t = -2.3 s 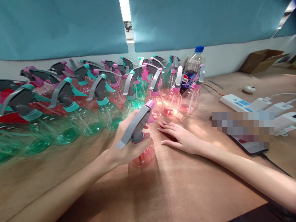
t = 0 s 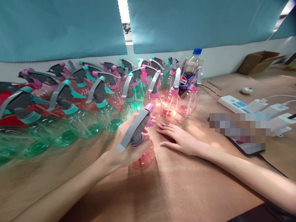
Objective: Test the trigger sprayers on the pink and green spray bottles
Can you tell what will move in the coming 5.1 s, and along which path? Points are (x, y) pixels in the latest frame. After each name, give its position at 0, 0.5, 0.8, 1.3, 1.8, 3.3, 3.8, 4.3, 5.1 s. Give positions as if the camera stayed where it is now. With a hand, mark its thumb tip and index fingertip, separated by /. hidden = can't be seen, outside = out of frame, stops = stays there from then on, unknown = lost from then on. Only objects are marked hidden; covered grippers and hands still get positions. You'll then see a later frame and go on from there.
pink spray bottle: (140, 145) (140, 145) (140, 144) (140, 144) (140, 144) hidden (142, 143) (151, 140) (224, 102)
right hand: (161, 146)/(156, 132) (161, 145)/(156, 132) (161, 145)/(156, 132) (161, 145)/(155, 132) (161, 145)/(156, 132) (161, 145)/(156, 132) (161, 156)/(154, 135) (165, 170)/(159, 129) (219, 117)/(224, 96)

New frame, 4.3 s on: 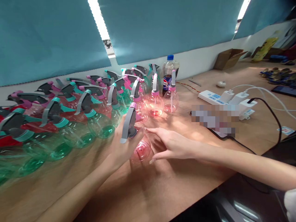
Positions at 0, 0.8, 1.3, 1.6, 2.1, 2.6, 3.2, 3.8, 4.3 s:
pink spray bottle: (138, 139) (198, 97) (186, 92) (186, 92) (185, 98) stops
green spray bottle: (4, 173) (4, 173) (4, 173) (4, 173) (4, 173) (4, 173) (2, 171) (9, 204) (101, 161)
left hand: (142, 128)/(140, 120) (195, 123)/(184, 103) (188, 130)/(188, 115) (190, 133)/(191, 118) (168, 148)/(178, 141) (59, 189)/(69, 178) outside outside unknown
right hand: (152, 163)/(144, 129) (193, 111)/(195, 94) (183, 102)/(182, 90) (182, 101)/(183, 87) (173, 118)/(171, 111) (67, 178)/(64, 173) outside outside outside/(72, 168)

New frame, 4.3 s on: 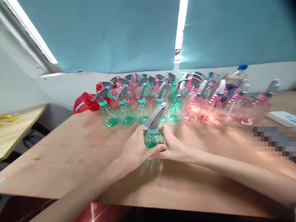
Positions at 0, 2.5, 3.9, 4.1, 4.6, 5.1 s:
green spray bottle: (154, 133) (191, 112) (190, 113) (190, 113) (191, 113) (192, 112)
right hand: (150, 161)/(150, 125) (191, 141)/(183, 128) (191, 139)/(184, 127) stops

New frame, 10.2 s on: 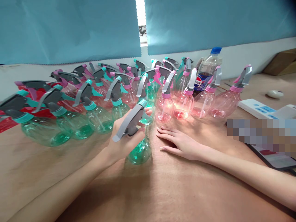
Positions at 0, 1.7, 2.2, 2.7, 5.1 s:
left hand: (144, 129)/(151, 115) (142, 131)/(144, 124) unknown

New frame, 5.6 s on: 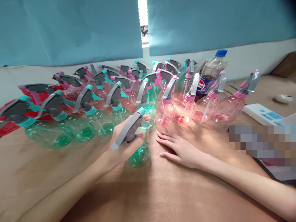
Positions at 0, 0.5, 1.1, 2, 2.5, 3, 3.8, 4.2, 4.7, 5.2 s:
green spray bottle: (137, 146) (137, 146) (136, 148) (66, 183) outside (5, 151) (9, 149) (11, 146) stops
green spray bottle: (43, 131) (43, 131) (43, 131) (43, 131) (43, 131) (45, 140) (46, 142) (41, 149) (48, 196) (114, 175)
left hand: (145, 134)/(150, 120) (147, 134)/(151, 117) (148, 139)/(142, 112) (64, 194)/(66, 170) outside (5, 152)/(5, 137) (7, 152)/(1, 135) outside (45, 191)/(43, 156) (118, 162)/(120, 152)
right hand: (162, 156)/(155, 140) (162, 156)/(155, 140) (161, 155)/(155, 141) (110, 157)/(108, 153) (26, 157)/(37, 132) (36, 148)/(47, 123) (29, 150)/(46, 132) (25, 160)/(45, 138) (44, 211)/(63, 180) (112, 196)/(119, 167)

